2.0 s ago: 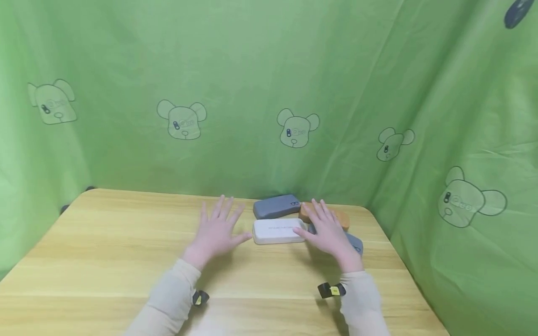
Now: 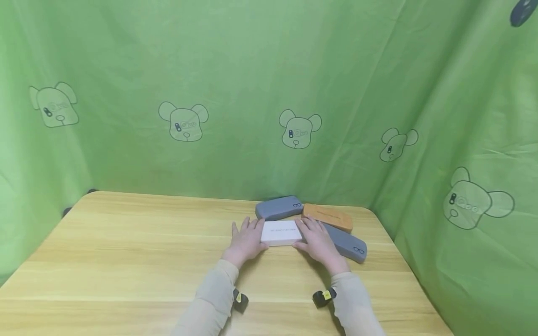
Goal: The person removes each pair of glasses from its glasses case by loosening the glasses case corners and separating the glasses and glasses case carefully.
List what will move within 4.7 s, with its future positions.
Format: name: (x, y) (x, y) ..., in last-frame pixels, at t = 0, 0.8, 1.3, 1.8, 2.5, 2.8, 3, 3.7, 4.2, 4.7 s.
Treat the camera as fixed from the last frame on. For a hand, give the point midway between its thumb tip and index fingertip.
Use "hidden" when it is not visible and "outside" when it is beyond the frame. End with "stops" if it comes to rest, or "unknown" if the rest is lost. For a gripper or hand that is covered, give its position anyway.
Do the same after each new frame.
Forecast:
white glasses case: (281, 232) (284, 230) (295, 234) (310, 244) (327, 268) (327, 274) (327, 277) stops
left hand: (279, 230) (282, 228) (291, 233) (303, 242) (318, 264) (318, 270) (317, 273) (318, 276) (320, 264) (319, 272)
right hand: (308, 230) (311, 227) (322, 232) (337, 243) (353, 266) (352, 272) (352, 274) (353, 277) (351, 274) (345, 276)

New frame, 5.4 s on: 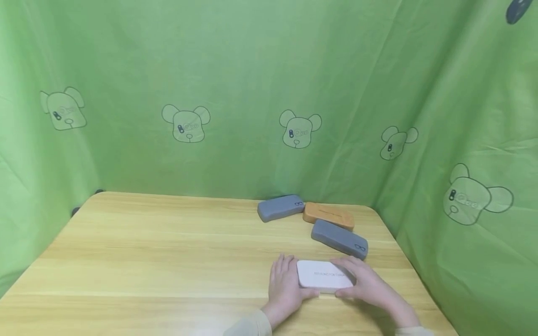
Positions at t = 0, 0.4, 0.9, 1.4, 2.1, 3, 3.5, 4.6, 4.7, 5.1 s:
right hand: (344, 275) (345, 275) (348, 268) (350, 265) (350, 262) (350, 257) (353, 245) (366, 236) (366, 237) (361, 243)

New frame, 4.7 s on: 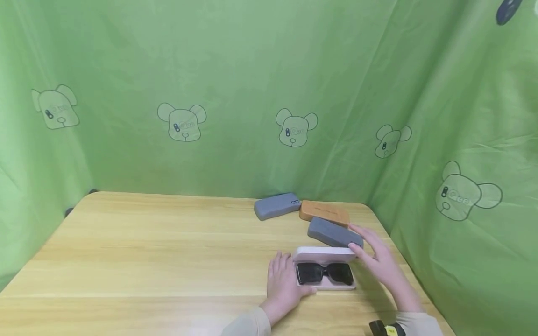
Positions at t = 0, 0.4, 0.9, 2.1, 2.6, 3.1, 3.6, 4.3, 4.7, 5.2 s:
black sunglasses: (324, 273) (324, 273) (324, 273) (325, 273) (325, 273) (326, 273) (330, 271) (340, 275) (339, 287) (336, 299)
right hand: (361, 234) (357, 240) (345, 264) (340, 270) (342, 270) (343, 270) (347, 269) (356, 273) (355, 286) (352, 297)

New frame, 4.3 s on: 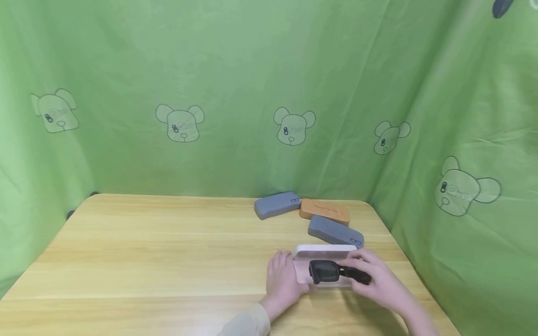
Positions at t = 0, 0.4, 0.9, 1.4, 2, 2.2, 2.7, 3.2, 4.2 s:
black sunglasses: (340, 273) (339, 284) (336, 296) (331, 304) stops
right hand: (356, 270) (355, 283) (352, 294) (349, 302) (350, 304) (350, 304) (350, 305) (351, 304) (347, 261)

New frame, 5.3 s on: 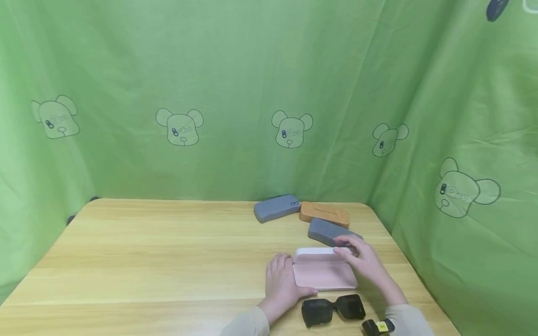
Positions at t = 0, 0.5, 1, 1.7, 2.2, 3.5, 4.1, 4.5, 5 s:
left hand: (317, 273) (317, 272) (316, 273) (316, 276) (316, 275) (316, 273) (318, 272) (316, 254) (315, 238)
right hand: (346, 243) (345, 244) (345, 247) (346, 256) (346, 260) (346, 274) (346, 275) (348, 267) (363, 245)

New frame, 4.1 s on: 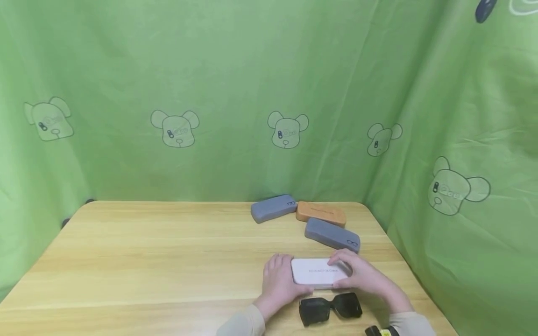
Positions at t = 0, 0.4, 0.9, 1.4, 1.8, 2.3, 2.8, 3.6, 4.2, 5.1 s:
gray glasses case: (332, 235) (332, 235) (332, 235) (332, 235) (332, 236) (330, 234) (329, 234) (328, 232) (322, 231) (298, 237)
left hand: (315, 271) (312, 253) (312, 237) (318, 232) (321, 230) (325, 230) (328, 230) (327, 227) (322, 226) (298, 232)
right hand: (342, 273) (344, 266) (358, 243) (360, 237) (358, 237) (356, 236) (356, 235) (353, 233) (350, 231) (328, 235)

